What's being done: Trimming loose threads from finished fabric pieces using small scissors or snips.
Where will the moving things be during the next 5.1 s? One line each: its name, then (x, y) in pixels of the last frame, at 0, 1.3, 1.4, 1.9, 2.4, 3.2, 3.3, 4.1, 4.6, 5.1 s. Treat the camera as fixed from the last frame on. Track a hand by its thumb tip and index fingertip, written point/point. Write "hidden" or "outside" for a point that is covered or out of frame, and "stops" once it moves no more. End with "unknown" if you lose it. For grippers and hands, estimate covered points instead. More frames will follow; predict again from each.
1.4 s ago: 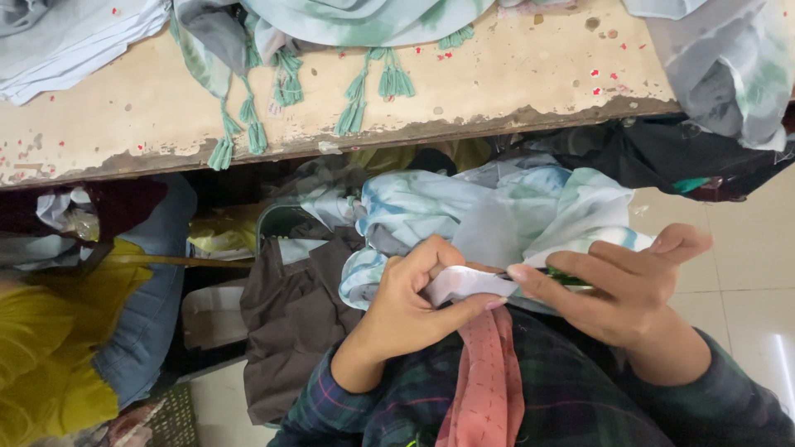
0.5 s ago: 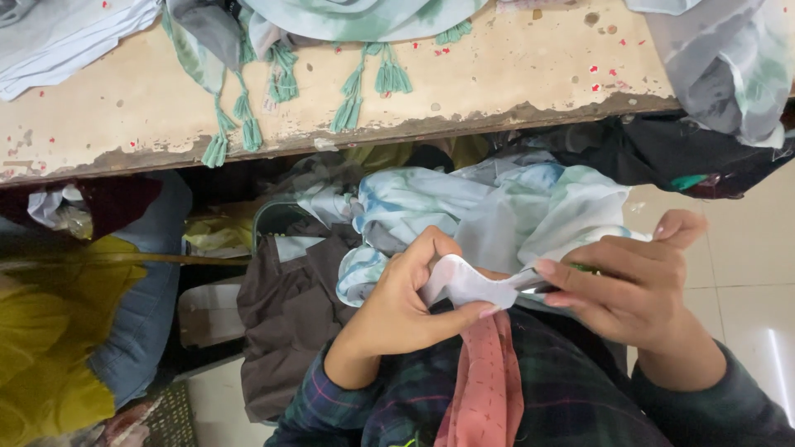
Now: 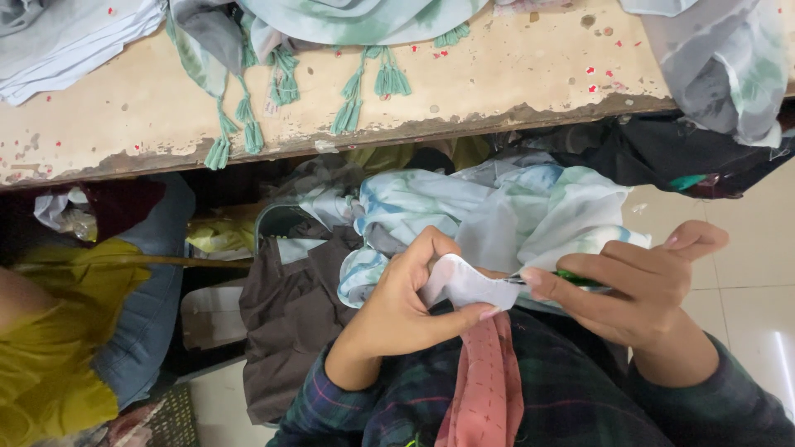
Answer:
green-handled thread snips: (563, 277) (620, 254) (609, 248) (608, 281) (579, 286) (572, 288) (571, 288) (566, 275) (563, 269) (619, 190)
pale blue-green tie-dye scarf: (491, 233) (496, 242) (496, 242) (486, 241) (487, 242) (485, 243) (485, 243) (485, 244) (476, 243) (484, 250)
left hand: (489, 310)/(455, 274) (507, 294)/(450, 287) (504, 288)/(457, 282) (501, 296)/(455, 289) (501, 303)/(460, 290) (501, 300)/(460, 293) (502, 301)/(459, 294) (500, 301)/(461, 291) (488, 293)/(437, 281) (421, 257)/(376, 257)
right hand: (542, 271)/(534, 280) (574, 264)/(573, 248) (560, 251)/(563, 240) (586, 320)/(570, 245) (560, 269)/(559, 289) (576, 319)/(546, 274) (575, 315)/(545, 275) (714, 224)/(737, 245) (524, 284)/(524, 283) (589, 190)/(599, 175)

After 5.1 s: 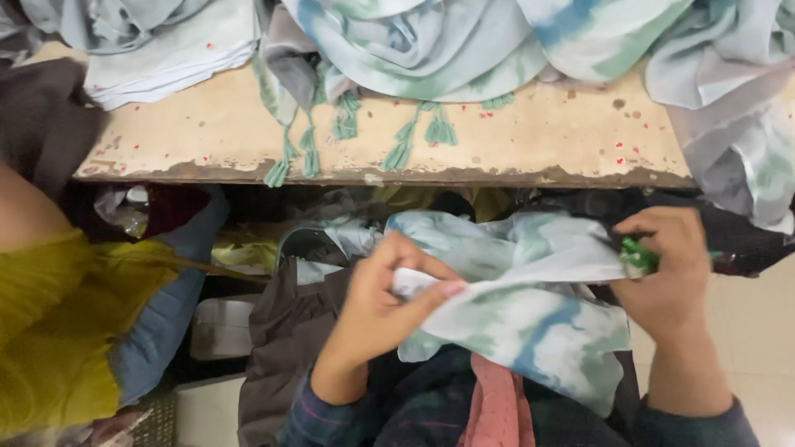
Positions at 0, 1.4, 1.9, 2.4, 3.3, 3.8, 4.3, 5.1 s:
green-handled thread snips: (637, 255) (490, 306) (608, 300) (605, 294) (594, 294) (577, 319) stops
pale blue-green tie-dye scarf: (509, 292) (464, 283) (463, 280) (464, 276) (467, 274) stops
left hand: (458, 288)/(418, 282) (366, 266)/(340, 271) (467, 311)/(428, 294) (492, 314)/(451, 309) (501, 327)/(455, 303) (501, 326)/(457, 299) (505, 333)/(458, 304) (509, 331)/(466, 306)
right hand: (608, 251)/(619, 238) (478, 309)/(459, 289) (569, 300)/(565, 298) (574, 282)/(561, 272) (555, 291)/(547, 301) (551, 324)/(543, 311) (540, 319)/(542, 322) (557, 310)/(525, 312)

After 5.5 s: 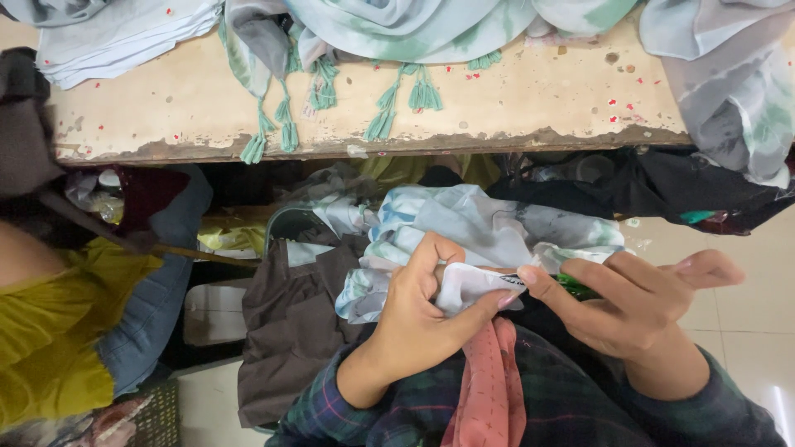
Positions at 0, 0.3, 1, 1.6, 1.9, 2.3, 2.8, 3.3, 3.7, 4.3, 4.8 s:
green-handled thread snips: (566, 283) (546, 306) (576, 289) (583, 289) (571, 265) (594, 284) (591, 260) (624, 296) (563, 288) (574, 270) (614, 282)
pale blue-green tie-dye scarf: (462, 245) (464, 245) (463, 244) (467, 244) (462, 246) (468, 251) (460, 246) (462, 246) (462, 247) (456, 247) (472, 264)
left hand: (502, 296)/(458, 278) (506, 294)/(471, 277) (495, 301)/(475, 294) (499, 307)/(478, 299) (473, 297)/(434, 284) (434, 267)/(437, 223) (488, 285)/(446, 282) (498, 293)/(456, 283) (499, 295)/(459, 287) (486, 299)/(443, 284) (355, 273)/(325, 278)
right hand: (566, 272)/(520, 277) (514, 299)/(519, 267) (549, 279)/(540, 291) (575, 279)/(547, 296) (538, 281)/(529, 254) (574, 260)/(553, 272) (549, 253)/(538, 246) (581, 307)/(560, 272) (534, 284)/(522, 287) (548, 295)/(540, 243) (585, 292)/(575, 279)

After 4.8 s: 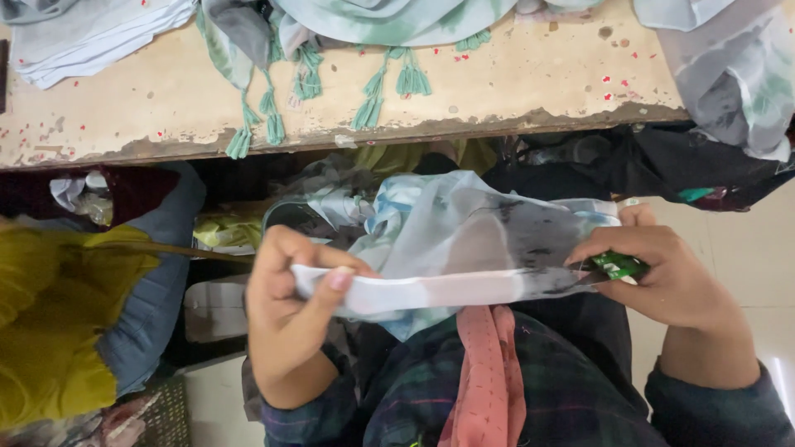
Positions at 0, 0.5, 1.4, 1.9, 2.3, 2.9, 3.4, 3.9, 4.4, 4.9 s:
green-handled thread snips: (612, 267) (639, 257) (595, 275) (702, 246) (753, 240) (473, 270) (526, 247) (489, 251) (513, 244) (576, 249)
pale blue-green tie-dye scarf: (466, 255) (441, 256) (488, 256) (448, 264) (475, 260) (467, 252) (468, 242) (469, 242) (463, 244) (474, 247)
left hand: (345, 270)/(314, 276) (262, 248)/(229, 260) (431, 279)/(395, 287) (295, 280)/(265, 297) (336, 266)/(319, 273) (391, 270)/(378, 256) (475, 288)/(478, 259) (478, 288)/(481, 221) (457, 280)/(455, 212) (490, 266)/(467, 270)
right hand: (583, 278)/(572, 265) (606, 268)/(603, 253) (587, 281)/(568, 269) (677, 247)/(673, 228) (709, 228)/(693, 236) (443, 281)/(440, 282) (485, 248)/(484, 253) (496, 252)/(481, 260) (496, 266)/(472, 248) (539, 255)/(537, 255)

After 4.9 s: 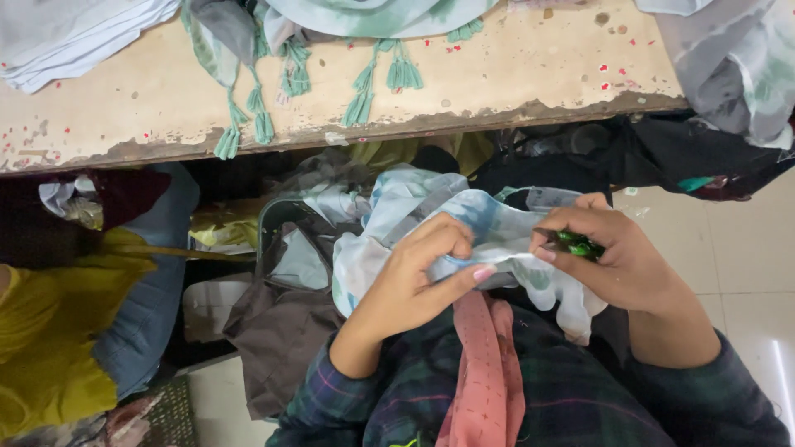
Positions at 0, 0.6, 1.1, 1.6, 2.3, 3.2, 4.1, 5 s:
green-handled thread snips: (574, 245) (625, 243) (650, 231) (603, 245) (560, 246) (593, 261) (586, 248) (546, 256)
left hand: (485, 266)/(462, 270) (470, 251)/(436, 269) (460, 247)/(426, 266) (466, 253)/(433, 270) (508, 301)/(518, 228) (478, 280)/(472, 225) (516, 305)/(495, 269) (503, 303)/(508, 223)
right hand: (536, 251)/(534, 252) (575, 230)/(572, 239) (600, 212)/(599, 215) (557, 233)/(559, 233) (565, 249)/(538, 256) (562, 268)/(554, 268) (533, 245)/(534, 246) (529, 275)/(503, 264)

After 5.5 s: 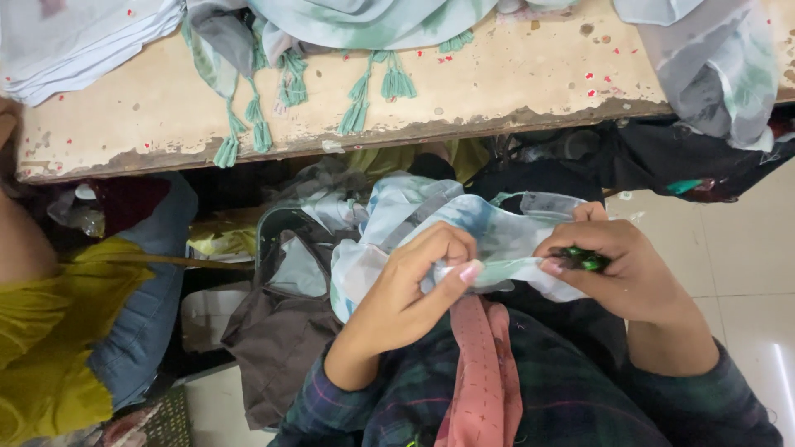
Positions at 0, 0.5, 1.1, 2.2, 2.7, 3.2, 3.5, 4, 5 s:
green-handled thread snips: (578, 258) (557, 278) (565, 241) (555, 257) (550, 259) (533, 263) (540, 259) (619, 241) (582, 272)
pale blue-green tie-dye scarf: (462, 245) (456, 241) (450, 232) (449, 232) (449, 232) (448, 233) (447, 233) (451, 251) (445, 241)
left hand: (477, 271)/(450, 280) (499, 280)/(443, 278) (513, 299)/(531, 276) (502, 300)/(519, 235) (501, 301)/(520, 236) (503, 301)/(522, 236) (499, 293)/(511, 222) (397, 244)/(418, 213) (473, 252)/(447, 270)
right hand: (543, 266)/(541, 272) (516, 253)/(506, 264) (526, 249)/(530, 245) (540, 256)/(543, 269) (534, 260)/(555, 275) (520, 265)/(523, 272) (519, 282)/(517, 266) (582, 233)/(572, 227) (520, 274)/(535, 235)

